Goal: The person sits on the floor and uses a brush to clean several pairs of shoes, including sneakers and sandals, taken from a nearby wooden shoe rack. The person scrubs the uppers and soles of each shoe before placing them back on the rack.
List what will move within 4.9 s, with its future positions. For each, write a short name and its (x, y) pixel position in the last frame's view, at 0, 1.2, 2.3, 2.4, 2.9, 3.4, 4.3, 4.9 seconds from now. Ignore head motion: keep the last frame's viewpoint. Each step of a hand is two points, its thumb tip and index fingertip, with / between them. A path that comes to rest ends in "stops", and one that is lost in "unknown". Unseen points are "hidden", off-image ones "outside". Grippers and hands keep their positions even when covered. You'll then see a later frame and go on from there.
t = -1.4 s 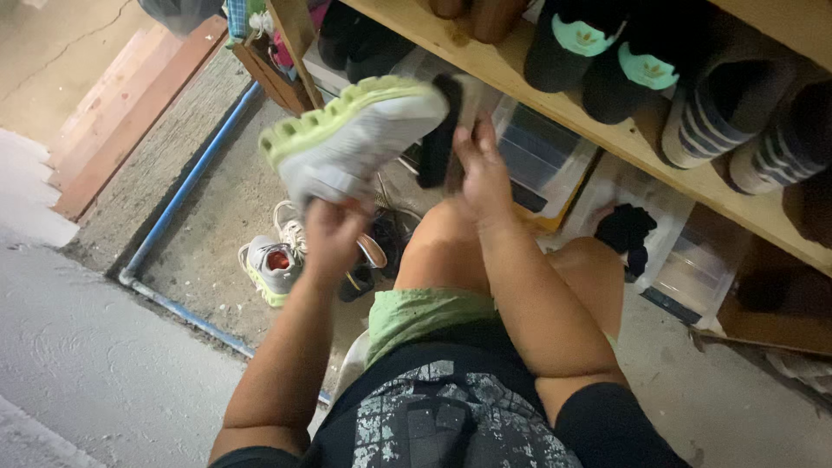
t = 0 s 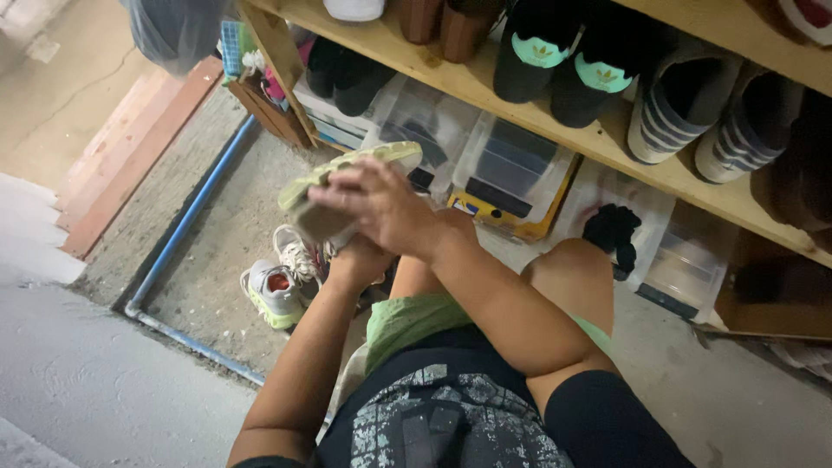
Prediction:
wooden shoe brush: (325, 218) (418, 120) (392, 221) (406, 201) (490, 159) (485, 151) (462, 135) (354, 231)
grey sneaker with lime sole: (348, 179) (365, 177) (333, 161) (349, 150) (450, 132) (457, 130) (450, 119) (450, 119)
left hand: (402, 240)/(393, 234) (350, 214)/(355, 195) (307, 182)/(321, 174) (325, 171)/(338, 167) (422, 71)/(441, 73) (435, 76)/(451, 73) (423, 131)/(401, 103) (303, 272)/(308, 270)
right hand: (353, 210)/(318, 195) (416, 149)/(432, 101) (410, 237)/(388, 207) (425, 212)/(421, 183) (487, 180)/(505, 139) (484, 156)/(498, 132) (468, 137)/(477, 126) (355, 227)/(355, 222)

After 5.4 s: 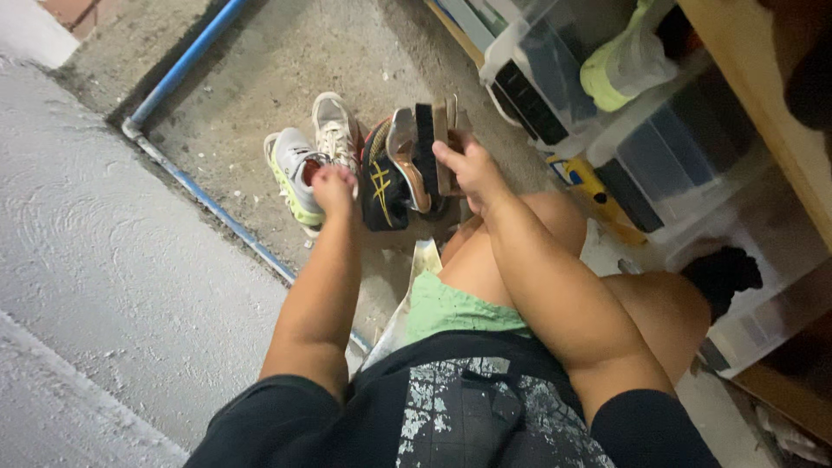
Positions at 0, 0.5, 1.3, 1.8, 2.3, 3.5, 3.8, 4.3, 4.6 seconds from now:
wooden shoe brush: (434, 149) (437, 149) (447, 130) (695, 66) (532, 146) (635, 80) (623, 89) (477, 166) (645, 75)
grey sneaker with lime sole: (295, 174) (292, 161) (297, 129) (510, 83) (534, 88) (514, 93) (535, 97) (555, 108) (574, 156)
left hand: (334, 162)/(335, 163) (300, 164)/(306, 163) (288, 156)/(294, 150) (434, 130)/(432, 83) (496, 184)/(497, 144) (474, 164)/(465, 130) (452, 143)/(454, 123) (376, 105)/(469, 82) (394, 135)/(483, 105)
right hand: (438, 148)/(436, 135) (443, 150)/(441, 134) (453, 132)/(451, 115) (650, 118)/(783, 36) (556, 166)/(583, 130) (621, 126)/(673, 57) (617, 112)/(645, 63) (483, 189)/(512, 131) (608, 113)/(701, 53)

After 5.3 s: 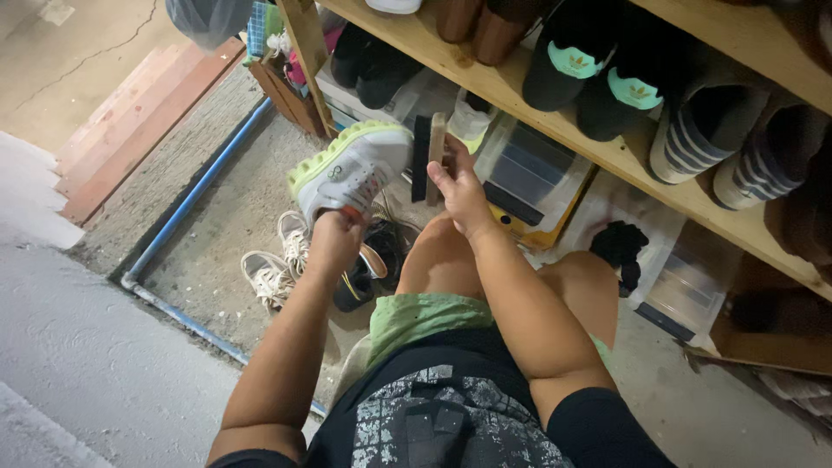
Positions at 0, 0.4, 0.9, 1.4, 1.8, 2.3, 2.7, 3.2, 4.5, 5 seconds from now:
wooden shoe brush: (429, 156) (384, 158) (402, 122) (388, 216) (374, 194) (457, 164) (478, 166) (438, 164) (356, 217) (373, 222)
grey sneaker with lime sole: (351, 166) (355, 149) (386, 188) (306, 153) (309, 139) (399, 116) (428, 103) (421, 99) (437, 105) (437, 105)
left hand: (364, 220)/(359, 227) (323, 177)/(343, 182) (344, 188)/(364, 193) (268, 174)/(290, 155) (269, 162)/(289, 144) (391, 141)/(385, 142) (419, 121)/(414, 103) (415, 130)/(389, 101) (298, 268)/(300, 269) (309, 264)/(314, 257)
right hand: (429, 164)/(441, 133) (390, 184)/(389, 138) (407, 147)/(415, 98) (419, 221)/(387, 195) (400, 201)/(376, 188) (450, 183)/(468, 148) (471, 182)/(493, 151) (439, 175)/(448, 152) (356, 234)/(359, 210) (376, 236)/(379, 217)

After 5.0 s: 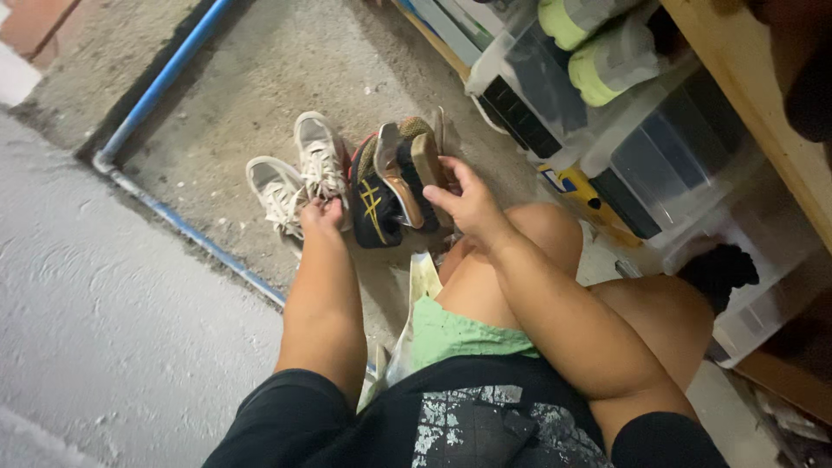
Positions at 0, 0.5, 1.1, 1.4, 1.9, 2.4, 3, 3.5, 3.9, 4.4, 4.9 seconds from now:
wooden shoe brush: (425, 166) (433, 162) (513, 124) (610, 146) (699, 174) (704, 148) (655, 162) (657, 118) (594, 127) (578, 123) (531, 123)
beige New Balance sneaker: (321, 159) (316, 148) (332, 71) hidden (581, 255) (525, 209) (624, 289) (547, 215) (609, 231) (548, 179) (533, 152)
left hand: (314, 184)/(321, 176) (310, 175)/(317, 175) (220, 130)/(253, 64) (337, 158)/(327, 77) (490, 207)/(486, 175) (468, 195)/(464, 181) (486, 221)/(488, 195) (425, 193)/(423, 167) (452, 190)/(462, 172) (374, 127)/(417, 124) (362, 122)/(405, 95)
right hand: (428, 190)/(433, 160) (432, 182)/(435, 156) (517, 158)/(535, 112) (593, 180)/(646, 117) (645, 191)/(777, 132) (661, 181)/(790, 114) (638, 176)/(706, 132) (632, 151)/(699, 102) (608, 143)/(613, 110) (586, 137)/(601, 95) (499, 172)/(570, 96)

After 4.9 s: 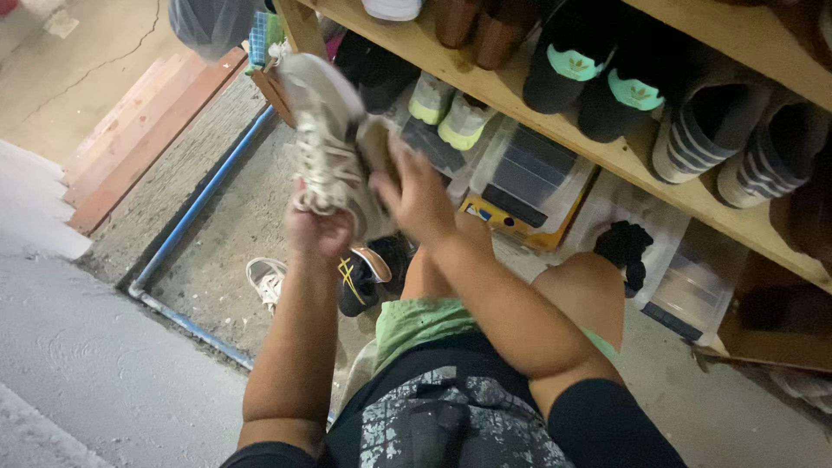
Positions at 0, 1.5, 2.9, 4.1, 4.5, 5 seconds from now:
wooden shoe brush: (378, 149) (376, 205) (441, 177) (371, 212) (501, 153) (581, 149)
beige New Balance sneaker: (331, 146) (354, 162) (271, 234) (293, 236) (396, 191) (491, 165)
left hand: (299, 180)/(322, 161) (279, 190)/(345, 173) (282, 198)/(314, 166) (288, 199)/(321, 179) (340, 176)/(356, 178) (475, 146)/(482, 151)
right hand: (372, 181)/(394, 131) (388, 224)/(374, 181) (448, 179)/(450, 159) (398, 228)/(387, 176) (502, 173)/(520, 138) (584, 167)/(606, 125)

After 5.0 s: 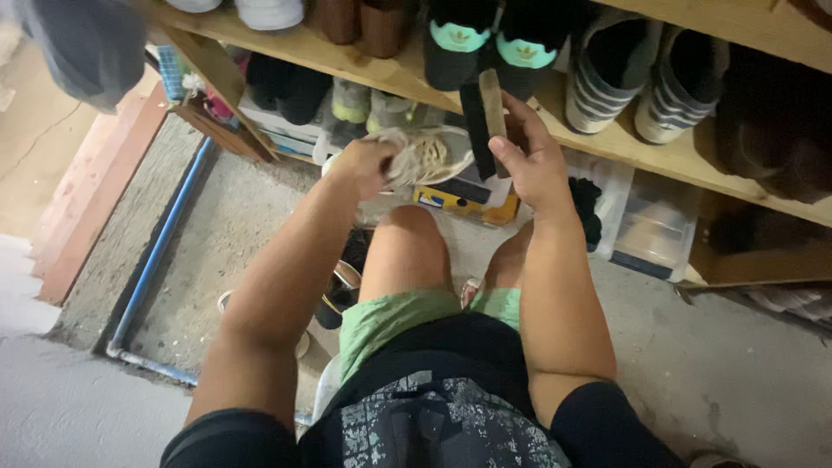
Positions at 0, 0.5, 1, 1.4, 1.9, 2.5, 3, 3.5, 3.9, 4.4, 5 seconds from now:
wooden shoe brush: (485, 124) (511, 140) (471, 183) (466, 183) (383, 175) (311, 248) (317, 257) (318, 251) (317, 248) (328, 222) (255, 270)
beige New Balance sneaker: (413, 156) (441, 151) (446, 136) (438, 135) (422, 134) stops
beige New Balance sneaker: (227, 303) (227, 303) (227, 303) (227, 303) (227, 303) (227, 303) (241, 312) (223, 306) (139, 267) (160, 193) (275, 208)
left hand: (396, 140)/(406, 143) (432, 107)/(440, 102) (443, 176)/(432, 136) (432, 136)/(432, 110) (311, 190)/(304, 186) (249, 332)/(260, 324) (251, 331)/(258, 319) (232, 326)/(240, 313) (145, 309)/(161, 281) (215, 229)/(213, 224) (323, 234)/(323, 221)
right hand: (492, 141)/(503, 95) (518, 155)/(530, 116) (475, 190)/(482, 163) (475, 190)/(481, 165) (388, 194)/(394, 158) (323, 261)/(318, 237) (325, 268)/(320, 247) (327, 267)/(321, 245) (326, 264)/(321, 241) (338, 235)/(337, 212) (292, 245)/(258, 228)

